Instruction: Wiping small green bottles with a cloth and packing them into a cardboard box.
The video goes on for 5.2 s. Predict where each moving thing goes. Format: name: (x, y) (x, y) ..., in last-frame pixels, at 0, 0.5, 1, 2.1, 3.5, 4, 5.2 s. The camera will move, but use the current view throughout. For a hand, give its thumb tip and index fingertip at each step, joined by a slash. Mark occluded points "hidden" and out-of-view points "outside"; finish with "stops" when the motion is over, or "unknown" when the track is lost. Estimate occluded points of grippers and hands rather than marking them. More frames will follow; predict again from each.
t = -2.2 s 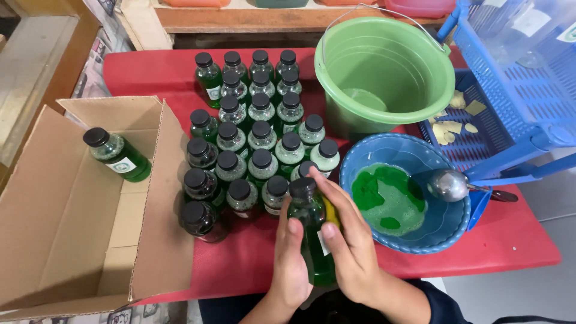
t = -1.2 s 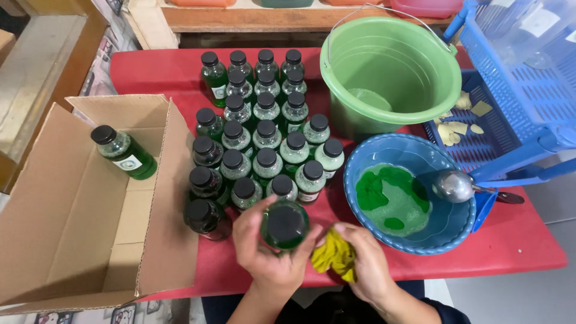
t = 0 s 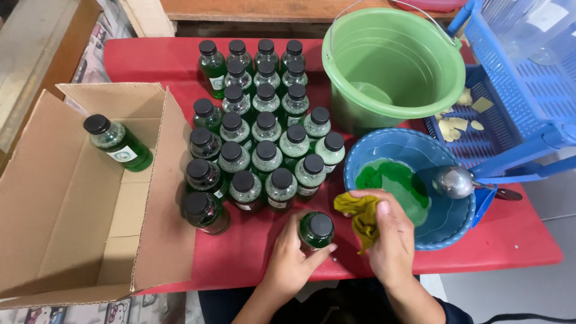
yellow cloth: (360, 214) (339, 216) hidden (202, 156) (247, 130) (310, 185) (328, 228)
small green bottle with black cap: (316, 231) (322, 241) (316, 225) (88, 133) (124, 178) (109, 178) (109, 178)
left hand: (333, 247)/(311, 217) (341, 261)/(316, 219) (336, 239)/(305, 205) (110, 154)/(51, 129) (133, 146)/(77, 109) (289, 221)/(266, 182) (307, 212)/(299, 200)
right hand: (383, 202)/(352, 196) (336, 223)/(318, 195) (352, 218)/(322, 205) (193, 123)/(176, 126) (238, 135)/(238, 111) (307, 174)/(303, 156) (336, 218)/(314, 206)

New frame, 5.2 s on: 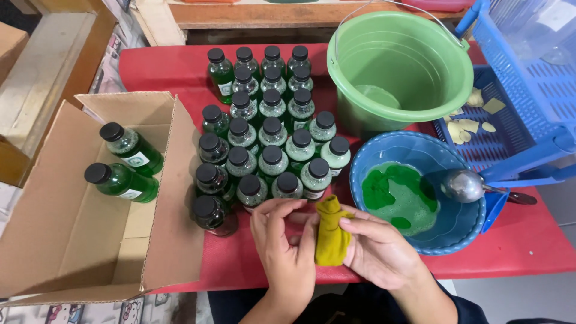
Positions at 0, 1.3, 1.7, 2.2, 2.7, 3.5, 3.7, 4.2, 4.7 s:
yellow cloth: (331, 232) (341, 209) (339, 200) (359, 201) (346, 206) (327, 234) (340, 207) (319, 221) (347, 246)
small green bottle with black cap: (252, 192) (317, 244) (325, 242) (317, 244) (320, 245) (319, 245) (324, 240) (322, 246) (320, 239)
left hand: (311, 217)/(303, 204) (331, 247)/(311, 229) (339, 247)/(320, 226) (327, 246)/(304, 215) (331, 218)/(322, 190) (339, 254)/(320, 219) (337, 250)/(319, 227) (342, 257)/(316, 221) (333, 258)/(320, 225)
right hand: (339, 223)/(318, 210) (342, 215)/(343, 194) (342, 208)/(346, 192) (351, 206)/(362, 189) (359, 195)/(340, 188) (324, 236)/(306, 225) (335, 203)/(314, 210) (321, 213)/(302, 226) (364, 265)/(345, 247)

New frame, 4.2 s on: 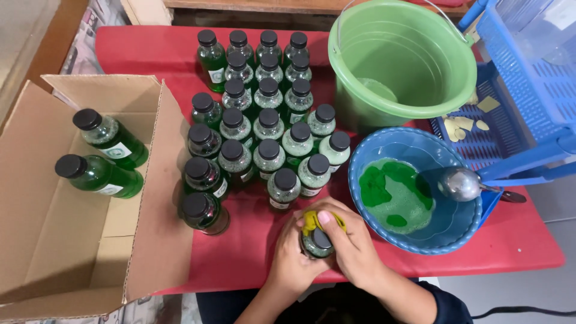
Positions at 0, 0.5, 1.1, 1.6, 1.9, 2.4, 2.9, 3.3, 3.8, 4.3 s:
yellow cloth: (319, 221) (346, 246) (315, 246) (347, 219) (324, 228) (314, 234) (306, 234) (354, 219) (340, 212) (333, 224)
small green bottle with black cap: (317, 243) (315, 237) (314, 241) (313, 245) (306, 224) (306, 216) (299, 209) (296, 223) (323, 230) (308, 225)
left hand: (336, 254)/(310, 216) (328, 256)/(316, 221) (325, 248)/(321, 226) (336, 257)/(310, 223) (295, 222)/(301, 197) (288, 217)/(296, 193) (276, 212)/(285, 186) (264, 206)/(280, 180) (301, 219)/(307, 188) (313, 229)/(298, 197)
right hand: (322, 212)/(300, 224) (364, 267)/(343, 247) (304, 237)/(291, 228) (354, 210)/(334, 211) (319, 254)/(320, 213) (308, 275)/(304, 234) (300, 264)/(288, 234) (359, 232)/(341, 203) (347, 220)/(328, 181) (341, 232)/(316, 206)

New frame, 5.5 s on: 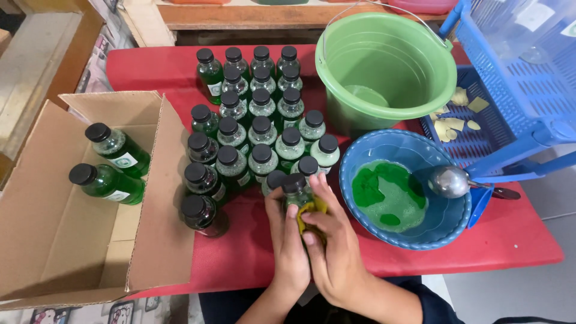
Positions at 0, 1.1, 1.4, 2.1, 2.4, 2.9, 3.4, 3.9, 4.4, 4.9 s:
yellow cloth: (311, 219) (328, 269) (368, 217) (327, 224) (342, 201) (331, 242) (320, 268) (306, 243) (318, 244) (308, 243)
small green bottle with black cap: (300, 205) (299, 247) (305, 234) (310, 233) (322, 236) (300, 232) (276, 228) (298, 245) (312, 255) (311, 251)
left hand: (289, 209)/(292, 193) (336, 246)/(281, 225) (298, 244)/(277, 192) (293, 230)/(308, 198) (305, 222)/(315, 197) (295, 237)/(278, 198) (306, 245)/(250, 214) (322, 248)/(316, 222) (340, 263)/(315, 222) (331, 260)/(321, 236)
right hand: (311, 235)/(305, 219) (318, 228)/(309, 241) (395, 209)/(361, 198) (329, 245)/(327, 188) (351, 202)/(333, 167) (334, 223)/(311, 213) (316, 243)/(298, 273) (296, 251)/(293, 236) (301, 234)/(293, 240) (284, 250)/(298, 255)

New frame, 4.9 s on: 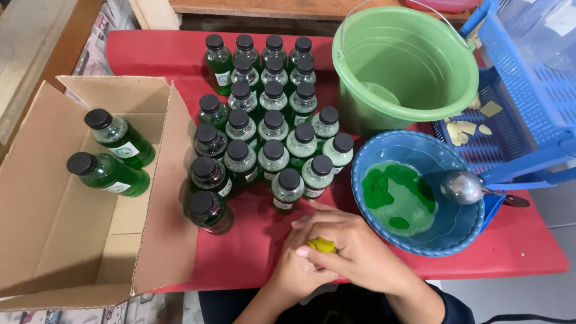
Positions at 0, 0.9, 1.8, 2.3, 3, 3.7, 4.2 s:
yellow cloth: (321, 245) (342, 247) (328, 229) (330, 223) (266, 202) (275, 188) (275, 191)
small green bottle with black cap: (318, 249) (318, 241) (301, 244) (286, 247) (113, 162) (113, 201) (130, 203)
left hand: (339, 261)/(329, 235) (330, 247)/(313, 223) (347, 254)/(320, 212) (306, 272)/(286, 220) (158, 185)/(103, 143) (69, 197)/(87, 175) (89, 198)/(86, 168)
right hand: (297, 251)/(310, 256) (320, 256)/(337, 227) (305, 224)/(309, 225) (327, 212)/(304, 213) (259, 187)/(246, 211) (274, 169)/(251, 186) (272, 181)/(256, 187)

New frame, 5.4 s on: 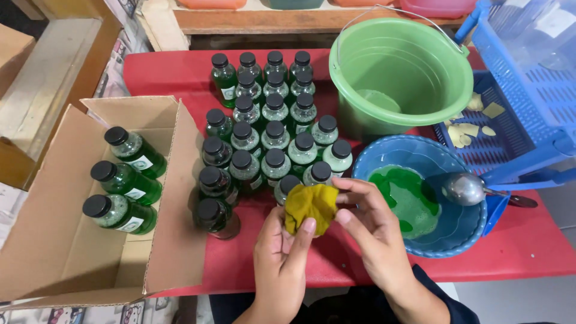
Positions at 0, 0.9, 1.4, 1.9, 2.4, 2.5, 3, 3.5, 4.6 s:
yellow cloth: (311, 208) (342, 206) (349, 222) (291, 234) (313, 226) (310, 224) (311, 215) (305, 220) (353, 211)
small green bottle with black cap: (287, 189) (287, 189) (288, 198) (296, 219) (305, 241) (304, 242) (309, 237) (307, 243) (317, 246)
left hand: (309, 221)/(307, 216) (310, 224)/(300, 210) (302, 205)/(271, 190) (302, 242)/(301, 222) (320, 252)/(303, 217) (322, 246)/(303, 219) (328, 246)/(307, 214) (332, 248)/(310, 216) (307, 238)/(313, 225)
right hand: (340, 214)/(335, 185) (352, 202)/(327, 185) (339, 224)/(354, 194) (290, 238)/(285, 222) (314, 248)/(297, 218) (309, 237)/(295, 226) (306, 221)/(297, 222) (309, 235)/(291, 228) (368, 202)/(344, 194)

